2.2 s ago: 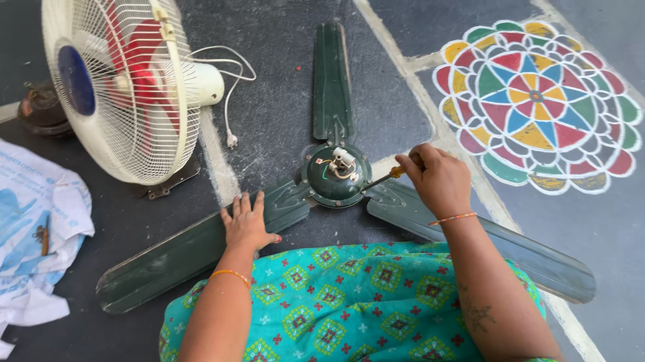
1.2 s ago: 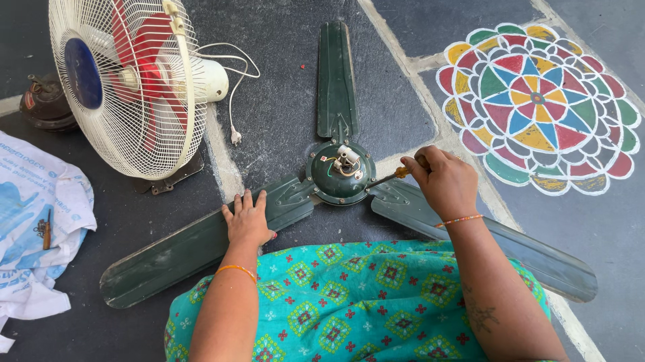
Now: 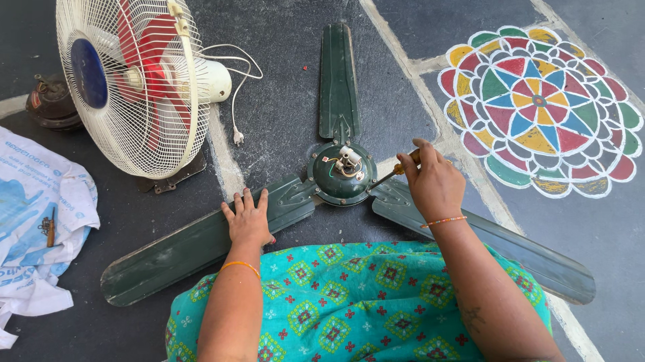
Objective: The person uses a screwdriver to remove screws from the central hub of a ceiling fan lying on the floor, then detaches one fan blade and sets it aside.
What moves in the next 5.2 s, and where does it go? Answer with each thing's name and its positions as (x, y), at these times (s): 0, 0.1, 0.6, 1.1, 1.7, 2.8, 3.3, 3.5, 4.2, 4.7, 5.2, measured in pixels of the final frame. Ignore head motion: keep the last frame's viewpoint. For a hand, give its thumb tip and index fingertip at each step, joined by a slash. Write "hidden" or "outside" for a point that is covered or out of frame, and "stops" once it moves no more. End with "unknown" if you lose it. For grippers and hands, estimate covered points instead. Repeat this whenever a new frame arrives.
yellow-handled screwdriver: (399, 169) (399, 169) (397, 169) (396, 169) (397, 171) (394, 171) (397, 161) (397, 157) (398, 162) (395, 165) (399, 194)
left hand: (272, 243)/(264, 189) (272, 242)/(264, 188) (273, 242)/(263, 188) (273, 242)/(264, 188) (273, 242)/(264, 188) (263, 232)/(265, 185) (267, 236)/(264, 188) (267, 236)/(265, 187) (267, 235)/(265, 187) (265, 232)/(265, 186) (278, 243)/(267, 199)
right hand: (400, 156)/(415, 144) (400, 154)/(415, 146) (397, 157)/(411, 149) (399, 156)/(413, 150) (399, 157)/(414, 150) (393, 162)/(404, 159) (395, 148)/(409, 141) (395, 144)/(406, 124) (400, 149)/(407, 134) (400, 152)/(394, 141) (403, 179)/(399, 158)

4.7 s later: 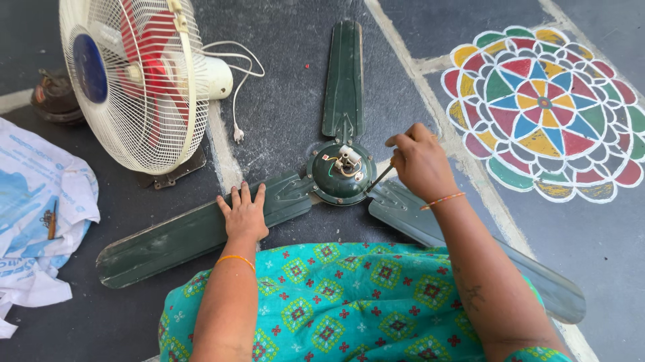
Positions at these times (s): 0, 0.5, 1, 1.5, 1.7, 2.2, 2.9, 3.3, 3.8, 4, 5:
yellow-handled screwdriver: (390, 167) (392, 197) (396, 195) (369, 188) (345, 173) (371, 167) (380, 159) (376, 160) (373, 163) stops
left hand: (260, 229)/(262, 183) (271, 241)/(261, 197) (279, 252)/(265, 206) (301, 219)/(285, 181) (309, 219)/(293, 179) (293, 227)/(283, 193) stops
right hand: (395, 154)/(389, 143) (397, 181)/(393, 161) (408, 189)/(409, 165) (374, 184)/(377, 160) (344, 167)/(351, 142) (369, 158)/(378, 140) (381, 148)/(390, 130) (384, 152)/(381, 133) (382, 155)/(378, 138) (375, 156)/(376, 144) (387, 151)/(382, 138)

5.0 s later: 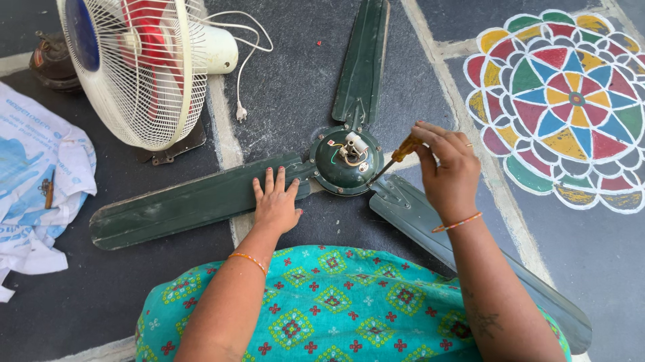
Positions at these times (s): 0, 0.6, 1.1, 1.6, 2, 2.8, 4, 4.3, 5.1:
yellow-handled screwdriver: (398, 155) (399, 157) (400, 158) (401, 158) (399, 162) (399, 160) (398, 156) (392, 158) (348, 195)
left hand: (300, 212)/(295, 179) (301, 211)/(296, 178) (301, 211)/(295, 178) (302, 212)/(296, 178) (301, 212)/(296, 178) (302, 210)/(296, 177) (301, 210)/(296, 177) (301, 210)/(296, 177) (349, 207)/(348, 190)
right hand: (418, 144)/(414, 129) (415, 145)/(416, 139) (420, 141)/(418, 140) (418, 146)/(424, 143) (407, 147)/(428, 141) (408, 146)/(418, 144) (415, 143)/(418, 142) (404, 149)/(409, 145) (364, 184)/(369, 173)

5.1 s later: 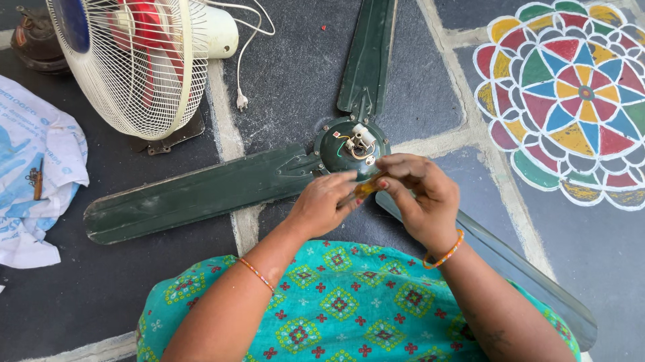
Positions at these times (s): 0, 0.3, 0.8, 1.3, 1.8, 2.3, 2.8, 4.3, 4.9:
yellow-handled screwdriver: (361, 191) (332, 178) (332, 177) (333, 178) (332, 179) (331, 179) (332, 178) (325, 181) (326, 181)
left hand: (360, 203)/(359, 185) (317, 189)/(312, 191) (315, 191)/(305, 194) (315, 192)/(304, 196) (315, 192)/(304, 197) (315, 192)/(304, 197) (315, 192)/(304, 196) (309, 196)/(298, 200) (309, 195)/(299, 199)
right hand: (381, 180)/(387, 169) (387, 170)/(391, 164) (375, 185)/(385, 181) (379, 186)/(380, 182) (392, 174)/(389, 169) (384, 184)/(381, 178) (380, 187)/(382, 182) (429, 155)/(428, 153) (439, 156)/(439, 156)

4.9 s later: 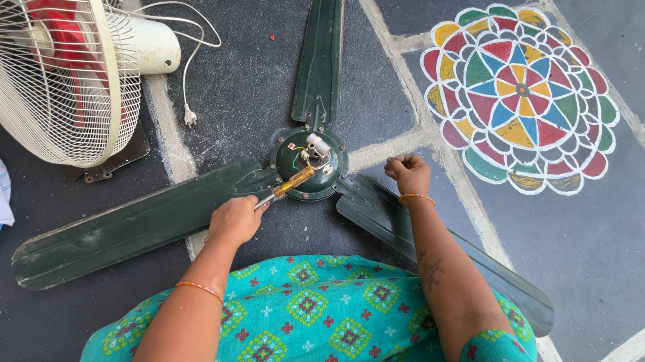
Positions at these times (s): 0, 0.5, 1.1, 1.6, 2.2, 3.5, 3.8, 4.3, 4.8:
yellow-handled screwdriver: (281, 190) (281, 189) (281, 189) (280, 190) (281, 190) (281, 192) (280, 191) (292, 198) (302, 223)
small metal screw: (390, 161) (392, 171) (394, 182) (394, 182) (394, 179) (394, 181) (396, 190) stops
left hand: (264, 205)/(254, 210) (265, 205)/(254, 210) (264, 206)/(254, 211) (264, 205)/(254, 210) (264, 205)/(254, 211) (265, 207)/(255, 213) (264, 206)/(254, 211) (276, 209)/(265, 213) (286, 233)/(273, 224)
right hand: (392, 160)/(393, 159) (392, 177)/(395, 172) (405, 176)/(403, 170) (408, 174)/(410, 166) (402, 181)/(398, 174) (401, 182)/(398, 180) (404, 174)/(402, 169) (351, 170)/(349, 157) (325, 216)/(326, 210)

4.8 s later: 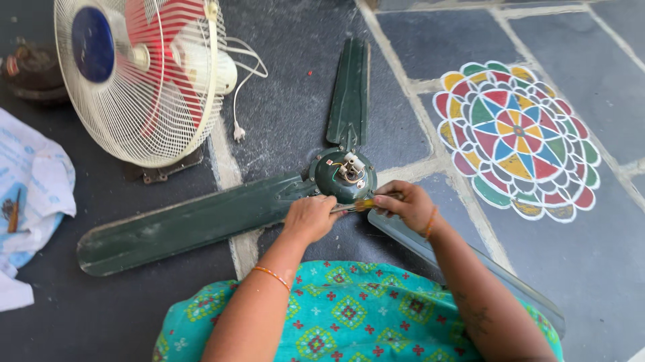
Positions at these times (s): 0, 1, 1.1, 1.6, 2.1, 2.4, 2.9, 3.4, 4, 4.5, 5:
yellow-handled screwdriver: (358, 206) (472, 216) (480, 220) (466, 199) (457, 163) (445, 158) (438, 161) (433, 163) (418, 157) (424, 158) (426, 149)
left hand: (344, 214)/(331, 208) (326, 255)/(316, 236) (334, 260)/(324, 241) (376, 237)/(364, 218) (359, 192)/(360, 153) (370, 201)/(371, 148) (362, 174)/(368, 144) (364, 176)/(368, 144) (366, 177)/(367, 143) stops
right hand: (380, 199)/(378, 196) (483, 207)/(484, 209) (491, 209)/(494, 212) (467, 195)/(473, 186) (462, 154)/(465, 151) (446, 149)/(455, 147) (442, 150)/(455, 152) (438, 152)/(451, 152) (412, 144)/(426, 143) (418, 145)/(431, 144) (424, 134)/(442, 126)

